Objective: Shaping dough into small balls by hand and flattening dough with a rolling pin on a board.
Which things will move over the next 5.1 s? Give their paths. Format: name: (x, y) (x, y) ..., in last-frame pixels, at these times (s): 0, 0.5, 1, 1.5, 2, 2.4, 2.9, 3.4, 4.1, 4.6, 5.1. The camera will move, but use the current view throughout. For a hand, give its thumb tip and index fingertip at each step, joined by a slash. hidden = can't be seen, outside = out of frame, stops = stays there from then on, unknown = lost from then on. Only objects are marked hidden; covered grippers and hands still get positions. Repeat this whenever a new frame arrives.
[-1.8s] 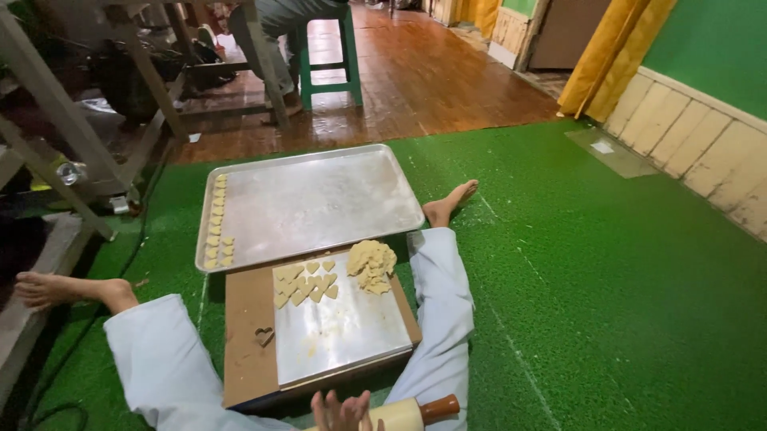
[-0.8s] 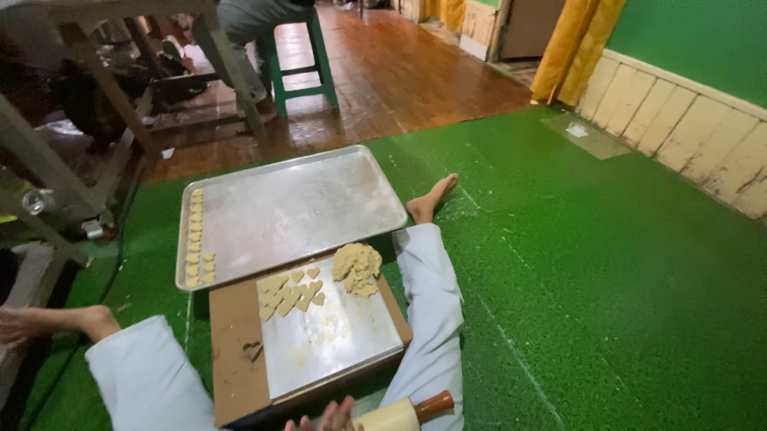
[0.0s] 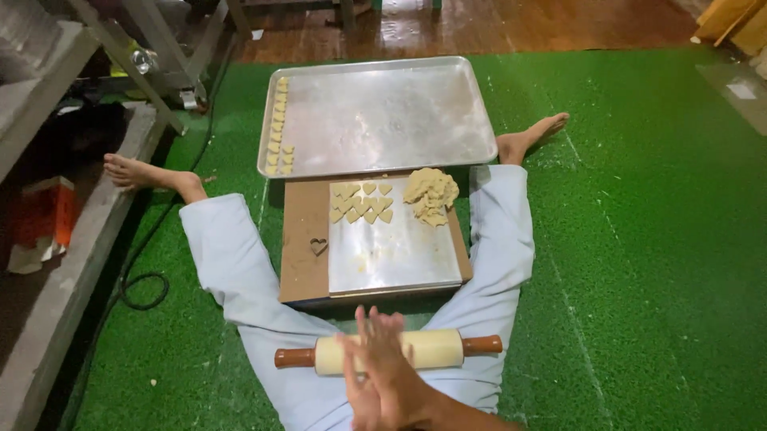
cream rolling pin with brown handles: (388, 352) (388, 352) (388, 352) (388, 352) (388, 352) (388, 352) (388, 352) (388, 320) (386, 249) (387, 254) (385, 264)
small piece of dough: hidden hidden hidden (372, 292) (383, 257) stops
left hand: (343, 361)/(367, 318) (345, 345)/(387, 314) (362, 353)/(375, 311) (331, 298)/(349, 280) (328, 298)/(351, 285) (326, 296)/(349, 285) (343, 317)/(347, 298) (351, 347)/(337, 303) (372, 243)/(355, 234) (368, 246)/(353, 240) (365, 262)/(355, 248)
right hand: (397, 370)/(424, 332) (370, 402)/(377, 339) (350, 386)/(343, 320) (375, 301)/(375, 287) (386, 265)/(385, 247) (380, 273)/(382, 253) (393, 288)/(399, 260) (429, 308)/(435, 299) (396, 230)/(399, 233) (398, 236)/(400, 235) (393, 245)/(399, 238)

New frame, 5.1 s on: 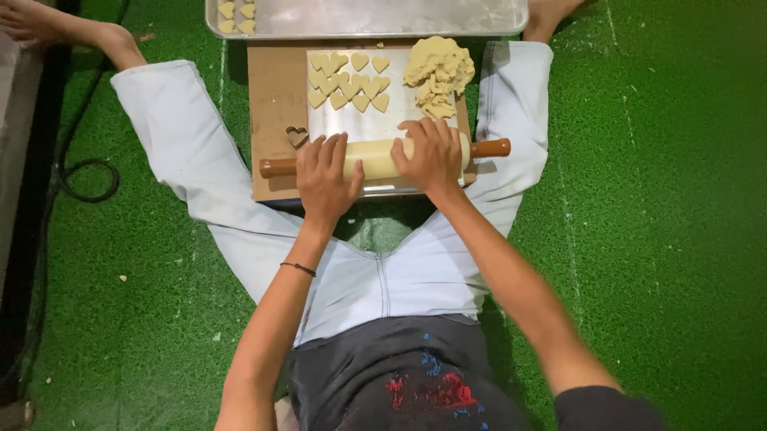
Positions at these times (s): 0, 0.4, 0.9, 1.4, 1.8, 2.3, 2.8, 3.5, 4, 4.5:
cream rolling pin with brown handles: (383, 158) (382, 137) (381, 136) (385, 151) (382, 149) (381, 130) (384, 173) (391, 238) stops
left hand: (361, 155)/(347, 136) (358, 116)/(343, 113) (361, 127)/(342, 114) (367, 155)/(344, 132) (359, 153)/(346, 130) (357, 114)/(341, 104) (362, 194)/(353, 153) (374, 257)/(361, 220) stops
right hand: (394, 136)/(401, 127) (396, 106)/(403, 106) (395, 114)/(401, 112) (399, 132)/(400, 120) (398, 133)/(397, 126) (394, 100)/(398, 99) (400, 163)/(398, 151) (380, 159)/(381, 143) (383, 150)/(380, 146) (391, 162)/(398, 153)

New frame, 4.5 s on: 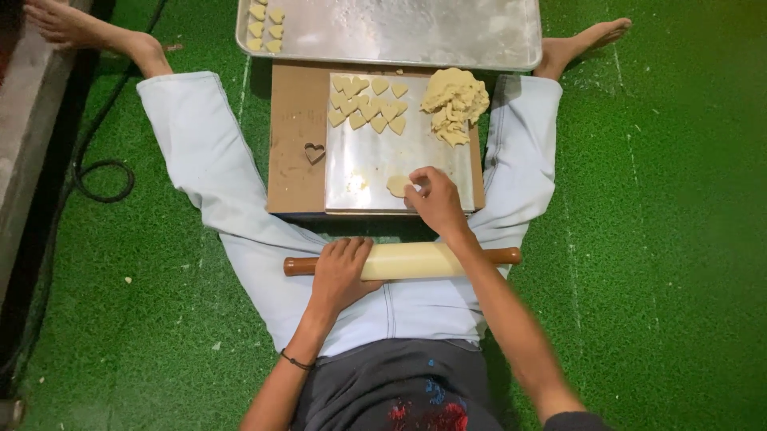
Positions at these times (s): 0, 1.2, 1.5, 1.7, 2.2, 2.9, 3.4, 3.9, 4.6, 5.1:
cream rolling pin with brown handles: (401, 261) (395, 184) (394, 172) (394, 184) (391, 178) (394, 178) (392, 178) (384, 224) (394, 282) (395, 279)
left hand: (382, 279)/(372, 240) (378, 167)/(371, 158) (376, 143)/(366, 139) (378, 165)/(371, 154) (378, 155)/(367, 147) (383, 160)/(366, 151) (381, 163)/(364, 152) (372, 237)/(371, 191) (385, 299)/(372, 259) (383, 295)/(373, 257)
right hand: (406, 188)/(413, 179) (427, 161)/(429, 158) (423, 142)/(428, 137) (422, 160)/(428, 152) (416, 147)/(431, 133) (419, 148)/(440, 126) (415, 147)/(435, 126) (413, 211)/(425, 183) (402, 189)/(413, 177) (405, 185)/(411, 176)

